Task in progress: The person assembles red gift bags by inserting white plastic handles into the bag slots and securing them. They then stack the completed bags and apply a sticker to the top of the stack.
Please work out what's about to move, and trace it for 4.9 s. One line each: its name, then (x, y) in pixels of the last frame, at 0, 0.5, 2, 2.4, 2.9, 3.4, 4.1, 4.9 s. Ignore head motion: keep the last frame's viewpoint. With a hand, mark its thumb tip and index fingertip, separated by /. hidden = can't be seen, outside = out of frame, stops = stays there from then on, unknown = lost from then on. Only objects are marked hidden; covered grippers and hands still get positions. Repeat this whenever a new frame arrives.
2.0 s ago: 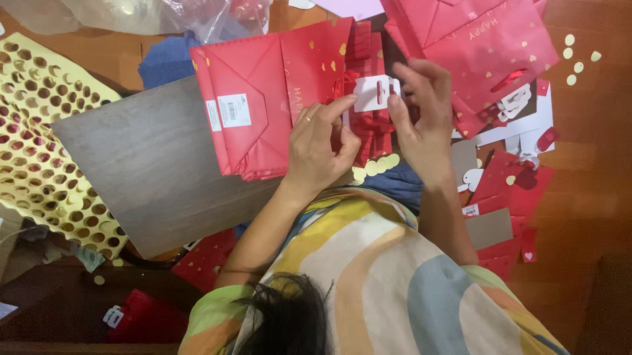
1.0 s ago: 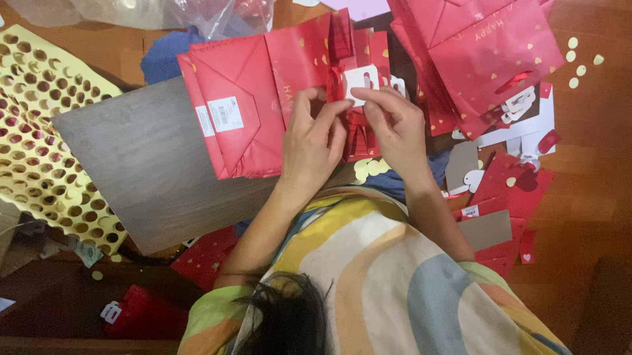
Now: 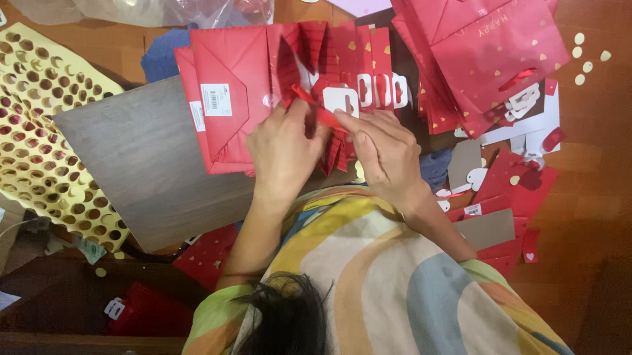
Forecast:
red gift bag with gold hearts: (269, 93) (268, 87) (294, 79) (290, 85) (295, 95) (295, 92) (295, 86) (494, 54)
left hand: (324, 125)/(305, 121) (296, 118)/(296, 106) (354, 122)/(342, 82) (353, 126)/(349, 116) (349, 139)/(345, 129) (347, 129)/(346, 103) (356, 128)/(342, 76) (371, 115)/(338, 56)
right hand: (359, 132)/(341, 114) (357, 126)/(347, 106) (360, 118)/(366, 90) (366, 107)/(371, 103) (388, 94)/(389, 93) (386, 91)/(387, 84) (367, 121)/(366, 97) (544, 109)/(593, 103)

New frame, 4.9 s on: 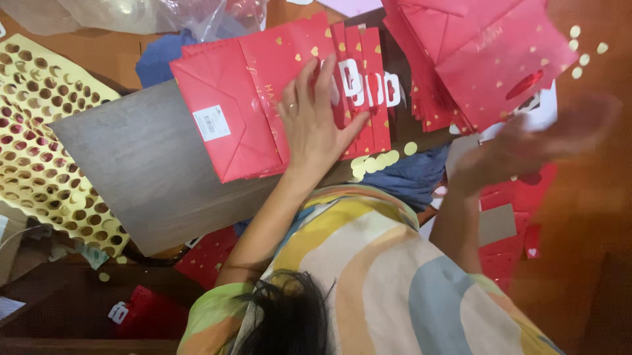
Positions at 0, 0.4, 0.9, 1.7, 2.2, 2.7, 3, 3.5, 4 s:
red gift bag with gold hearts: (265, 99) (274, 95) (283, 95) (284, 96) (283, 95) (285, 95) (381, 56) (476, 31) (473, 38)
red gift bag with gold hearts: hidden hidden (203, 106) (203, 106) (203, 106) (203, 106) (203, 106) (203, 106) (264, 100)
left hand: (364, 115)/(328, 57) (337, 123)/(328, 67) (322, 113)/(316, 64) (339, 122)/(329, 118) (333, 106)/(331, 77) (334, 112)/(316, 73) (336, 126)/(337, 114) (360, 115)/(341, 64) (327, 104)/(322, 74)
right hand: (537, 105)/(587, 98) (394, 105)/(388, 95) (363, 112)/(370, 79) (352, 112)/(357, 76) (357, 116)/(393, 68) (359, 116)/(361, 97) (439, 97)/(475, 70) (480, 80)/(513, 60) (366, 104)/(362, 86)

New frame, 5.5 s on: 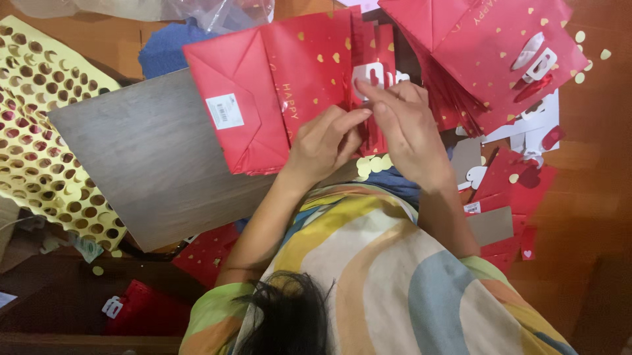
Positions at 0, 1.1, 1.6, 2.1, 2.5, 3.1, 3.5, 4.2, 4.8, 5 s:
red gift bag with gold hearts: (275, 91) (281, 94) (416, 45) (518, 23) (495, 38) stops
red gift bag with gold hearts: hidden hidden (283, 104) (283, 104) (292, 98) (294, 91) (292, 89) (292, 91) (292, 94) (286, 91)
left hand: (355, 125)/(362, 109) (348, 119)/(351, 96) (331, 115)/(336, 99) (351, 113)/(351, 81) (383, 126)/(365, 63) (352, 124)/(332, 78) (344, 128)/(325, 86) (344, 122)/(324, 88) (337, 121)/(325, 95) (318, 116)/(304, 88)
right hand: (378, 106)/(362, 85) (373, 137)/(384, 75) (471, 87)/(513, 60) (520, 82)/(588, 72) (443, 90)/(452, 69) (363, 108)/(364, 93) (350, 130)/(354, 118) (385, 92)/(384, 82) (406, 85)/(405, 69) (385, 97)/(390, 72)

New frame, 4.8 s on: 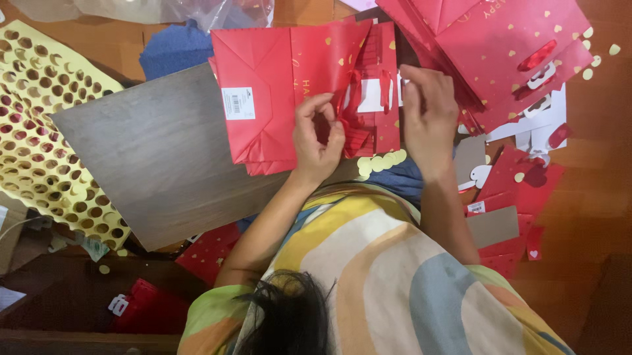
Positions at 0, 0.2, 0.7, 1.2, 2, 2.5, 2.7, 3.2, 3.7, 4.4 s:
red gift bag with gold hearts: (291, 94) (285, 90) (297, 88) (297, 88) (497, 34) stops
red gift bag with gold hearts: hidden hidden hidden hidden (316, 94) (311, 87) (310, 87) (306, 87) stops
left hand: (338, 120)/(325, 95) (318, 115)/(304, 88) (340, 113)/(330, 89) (335, 121)/(325, 109) (404, 134)/(400, 73) (373, 124)/(354, 67) (357, 126)/(345, 68) (343, 121)/(331, 74) (350, 115)/(337, 83) (358, 116)/(351, 90)
right hand: (407, 84)/(406, 68) (386, 97)/(391, 72) (376, 103)/(376, 80) (380, 110)/(393, 86) (452, 88)/(457, 72) (414, 93)/(424, 78) (399, 96)/(413, 75) (358, 120)/(362, 108) (366, 117)/(370, 110) (392, 96)/(400, 64)

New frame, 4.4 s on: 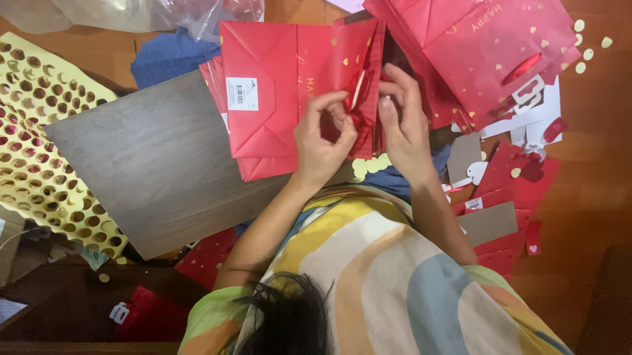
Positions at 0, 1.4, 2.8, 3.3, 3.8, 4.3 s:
red gift bag with gold hearts: (296, 89) (288, 102) (292, 100) (285, 101) (295, 100) (461, 47)
left hand: (351, 119)/(342, 94) (336, 123)/(329, 82) (351, 116)/(345, 86) (335, 106)/(305, 75) (349, 118)/(335, 80) (352, 344)/(340, 317)
right hand: (383, 99)/(390, 67) (353, 61)/(361, 53) (362, 105)/(371, 70) (359, 141)/(355, 130) (358, 125)/(381, 82) (511, 83)/(560, 64)

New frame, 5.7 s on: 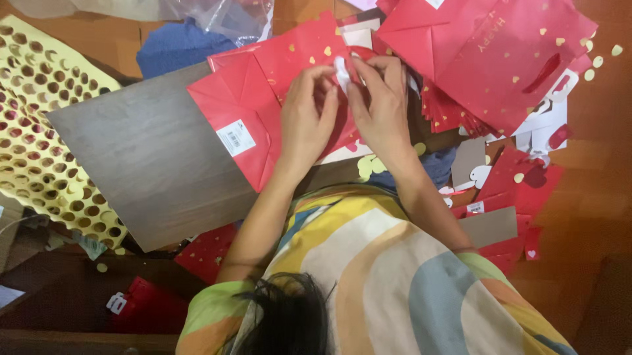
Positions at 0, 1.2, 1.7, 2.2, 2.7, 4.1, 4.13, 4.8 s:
red gift bag with gold hearts: (276, 101) (279, 72) (274, 71) (276, 70) (268, 72) (282, 100) (282, 99) (274, 104)
left hand: (332, 89)/(328, 71) (332, 57)/(325, 51) (325, 56)/(317, 58) (323, 56)/(315, 58) (298, 61)/(288, 63) (353, 94)/(330, 65) (346, 93)/(330, 68) (329, 108)/(327, 99)
right hand: (352, 86)/(356, 58) (349, 47)/(353, 45) (335, 100)/(337, 82) (340, 103)/(342, 87) (343, 118)/(391, 67) (349, 145)/(362, 114) (349, 146)/(363, 113) (356, 146)/(343, 129)

